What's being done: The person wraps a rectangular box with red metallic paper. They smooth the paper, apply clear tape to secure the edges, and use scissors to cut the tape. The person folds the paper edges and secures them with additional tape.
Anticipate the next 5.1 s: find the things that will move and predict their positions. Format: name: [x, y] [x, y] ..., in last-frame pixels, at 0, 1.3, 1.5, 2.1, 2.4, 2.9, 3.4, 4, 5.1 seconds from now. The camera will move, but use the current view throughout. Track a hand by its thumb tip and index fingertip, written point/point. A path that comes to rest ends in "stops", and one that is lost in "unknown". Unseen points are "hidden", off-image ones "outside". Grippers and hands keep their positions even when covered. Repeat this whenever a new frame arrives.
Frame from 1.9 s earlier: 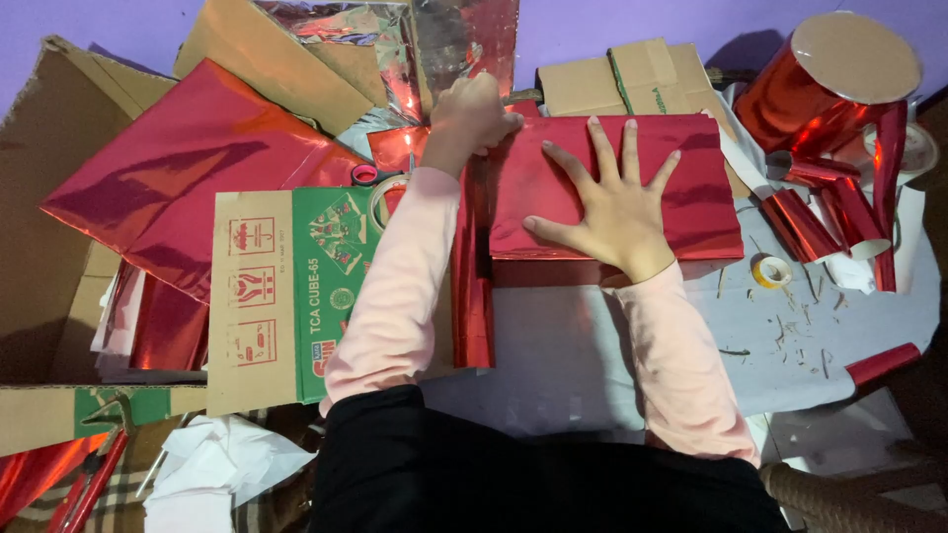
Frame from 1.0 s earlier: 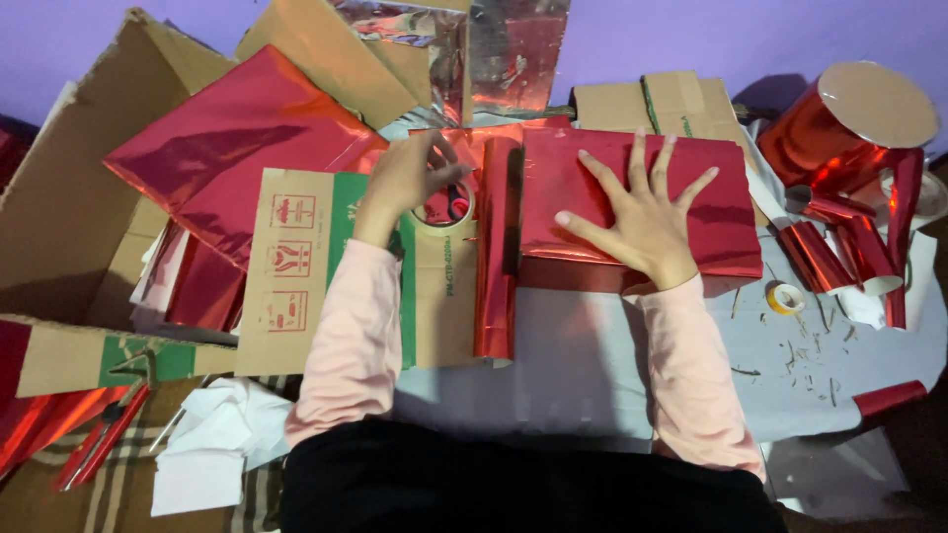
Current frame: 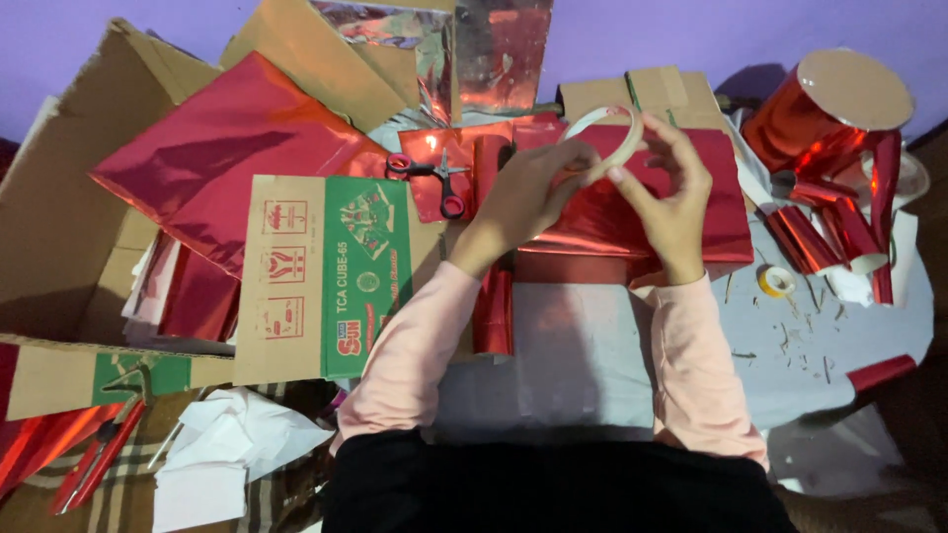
clear tape roll: [601, 144] [587, 135] [586, 124] [613, 152] [640, 138] [606, 148] [593, 150] [605, 167] [615, 128]
left hand: [592, 182]/[599, 160] [587, 185]/[601, 165] [590, 177]/[601, 151] [606, 190]/[618, 156] [605, 214]/[626, 188] [616, 226]/[622, 174] [602, 194]/[606, 179] [578, 168]/[588, 135] [602, 185]/[595, 177]
right hand: [606, 170]/[645, 116] [599, 175]/[613, 162] [600, 175]/[604, 167] [578, 200]/[634, 144] [605, 194]/[674, 146] [615, 181]/[639, 137] [569, 244]/[612, 144] [572, 237]/[643, 156] [626, 181]/[668, 127]

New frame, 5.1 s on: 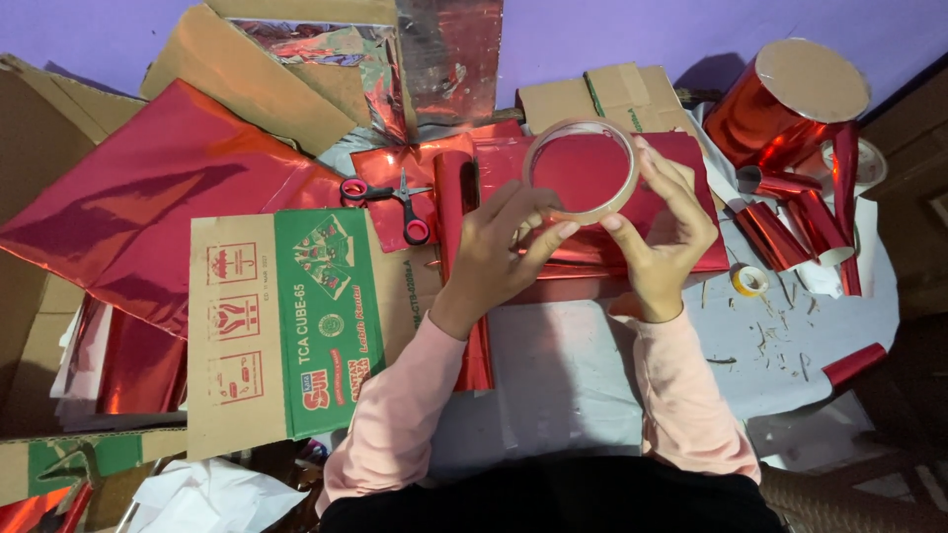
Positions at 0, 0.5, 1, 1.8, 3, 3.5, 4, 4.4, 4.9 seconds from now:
clear tape roll: [581, 172] [580, 170] [585, 171] [585, 191] [580, 213] [580, 217] [588, 215] [582, 220] [580, 220]
left hand: [573, 220]/[564, 211] [570, 225]/[556, 212] [568, 226]/[559, 217] [594, 226]/[588, 164] [593, 204]/[599, 205] [589, 214]/[590, 212] [574, 208]/[595, 215] [586, 215]/[588, 210] [579, 212]/[588, 210]
right hand: [598, 212]/[638, 150] [586, 217]/[642, 166] [592, 218]/[647, 171] [614, 183]/[629, 190] [602, 192]/[609, 213] [605, 197]/[608, 216] stops

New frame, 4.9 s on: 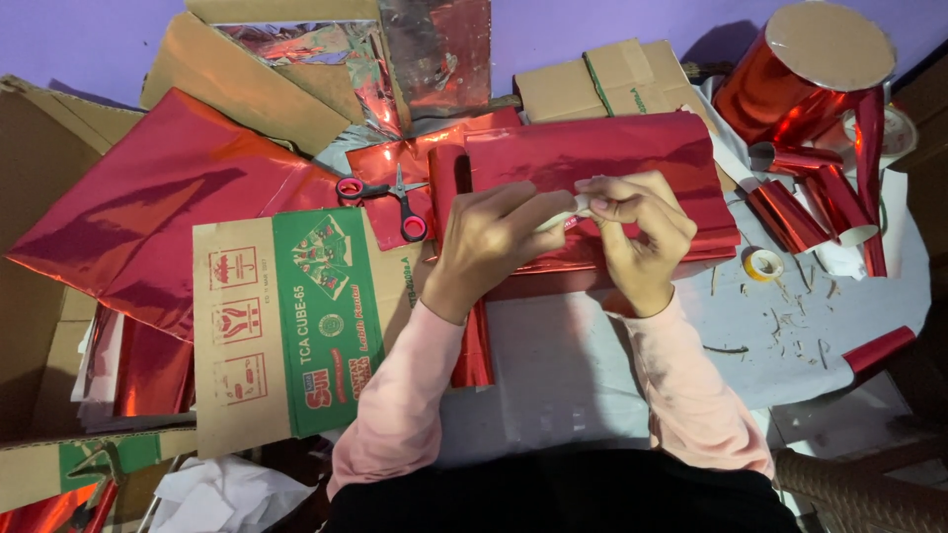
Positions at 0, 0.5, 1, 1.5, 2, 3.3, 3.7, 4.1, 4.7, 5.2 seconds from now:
clear tape roll: [561, 216] [561, 219] [561, 236] [554, 244] [571, 231] [571, 239] [562, 250] [569, 246] [551, 256] [575, 248]
left hand: [560, 208]/[568, 206] [572, 214]/[569, 208] [573, 217]/[582, 207] [569, 223]/[568, 217] [566, 192]/[555, 185] [551, 182]/[542, 181] [547, 176]/[538, 178] stops
right hand: [579, 194]/[589, 212] [579, 193]/[588, 211] [590, 186]/[591, 207] [582, 194]/[581, 211] [579, 182]/[581, 177] [556, 212]/[575, 188] [537, 214]/[565, 191] [562, 194]/[570, 187] [515, 231]/[560, 213] [538, 211]/[562, 196]

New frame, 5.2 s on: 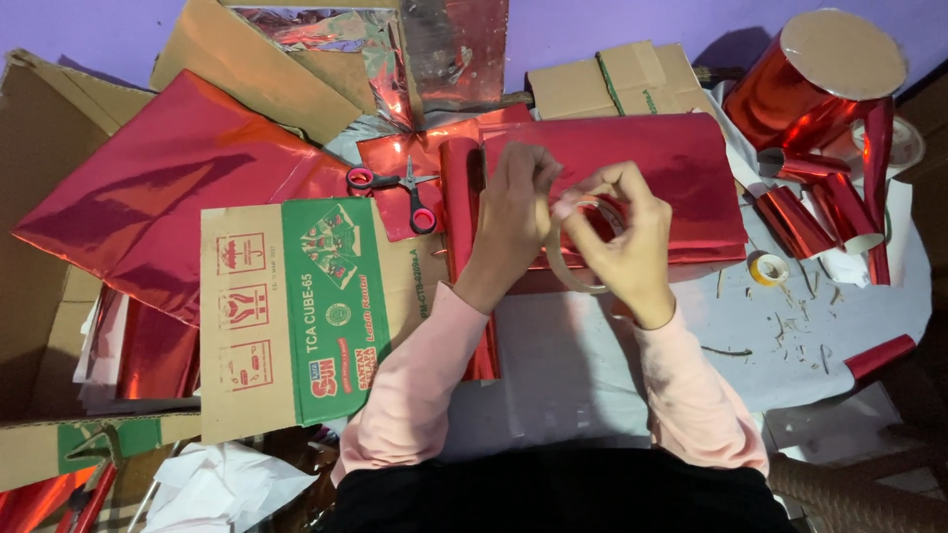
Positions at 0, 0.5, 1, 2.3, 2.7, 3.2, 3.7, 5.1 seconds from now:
clear tape roll: [590, 244] [600, 245] [602, 237] [606, 239] [611, 239] stops
red and black scissors: [401, 187] [401, 187] [401, 187] [416, 186] [414, 178] [398, 183] [388, 189] [524, 213]
left hand: [560, 167]/[550, 169] [554, 166]/[546, 172] [553, 165]/[547, 174] [411, 197]/[392, 181] [410, 194]/[397, 181] [368, 192]/[367, 173] [360, 200]/[365, 186] [485, 220]/[485, 216]
right hand: [556, 205]/[581, 192] [566, 218]/[585, 189] [569, 209]/[562, 185] [561, 240]/[562, 173] [568, 241]/[564, 180] [569, 239]/[561, 184] [566, 233]/[563, 176] [569, 235]/[566, 176]

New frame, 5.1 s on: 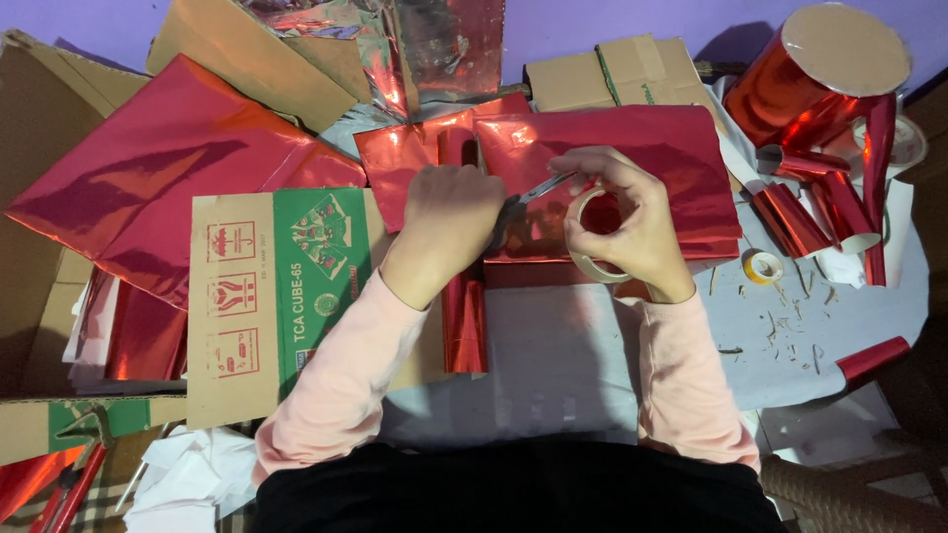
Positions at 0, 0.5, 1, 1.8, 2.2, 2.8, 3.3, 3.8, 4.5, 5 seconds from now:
clear tape roll: [604, 234] [596, 237] [594, 235] [597, 236] [598, 235] [605, 235] [575, 342] stops
red and black scissors: [514, 206] [500, 214] [439, 211] [419, 187] stops
piece of clear tape: hidden hidden [555, 154] [560, 130] [562, 130] hidden hidden [546, 93] [551, 109] [553, 117]
left hand: [478, 213]/[478, 209] [470, 241]/[466, 221] [432, 258]/[415, 214] [550, 149]/[542, 147] [569, 138]/[563, 134] [612, 307]/[616, 267] [568, 368]/[595, 358] [547, 68]/[543, 82] [548, 90]/[550, 125] [545, 110]/[518, 129]
right hand: [558, 228]/[555, 168] [550, 234]/[544, 178] [570, 214]/[553, 150] [581, 198]/[562, 126] [578, 199]/[564, 123] [587, 148]/[566, 121] [577, 170]/[566, 138] [582, 177]/[564, 139] stops

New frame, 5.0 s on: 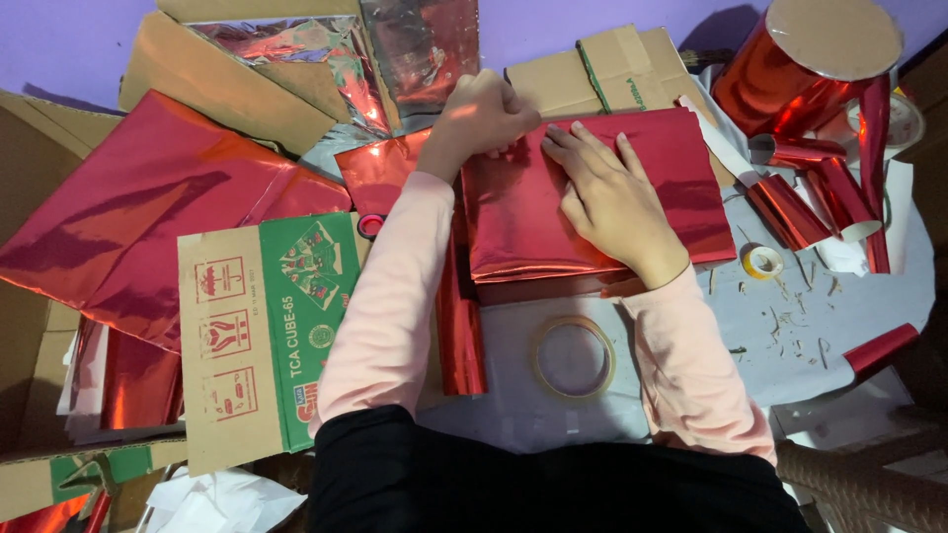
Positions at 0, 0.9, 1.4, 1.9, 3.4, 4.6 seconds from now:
clear tape roll: [572, 357] [572, 357] [572, 357] [572, 357] [549, 149] [568, 157]
left hand: [524, 116]/[498, 138] [542, 120]/[512, 98] [526, 122]/[505, 128] [525, 137]/[545, 133] [520, 109]/[538, 149] [537, 152]/[511, 111]
right hand: [573, 190]/[545, 145] [573, 189]/[547, 144] [572, 190]/[546, 145] [575, 191]/[547, 146] [541, 203]/[554, 181] [539, 202]/[541, 108]

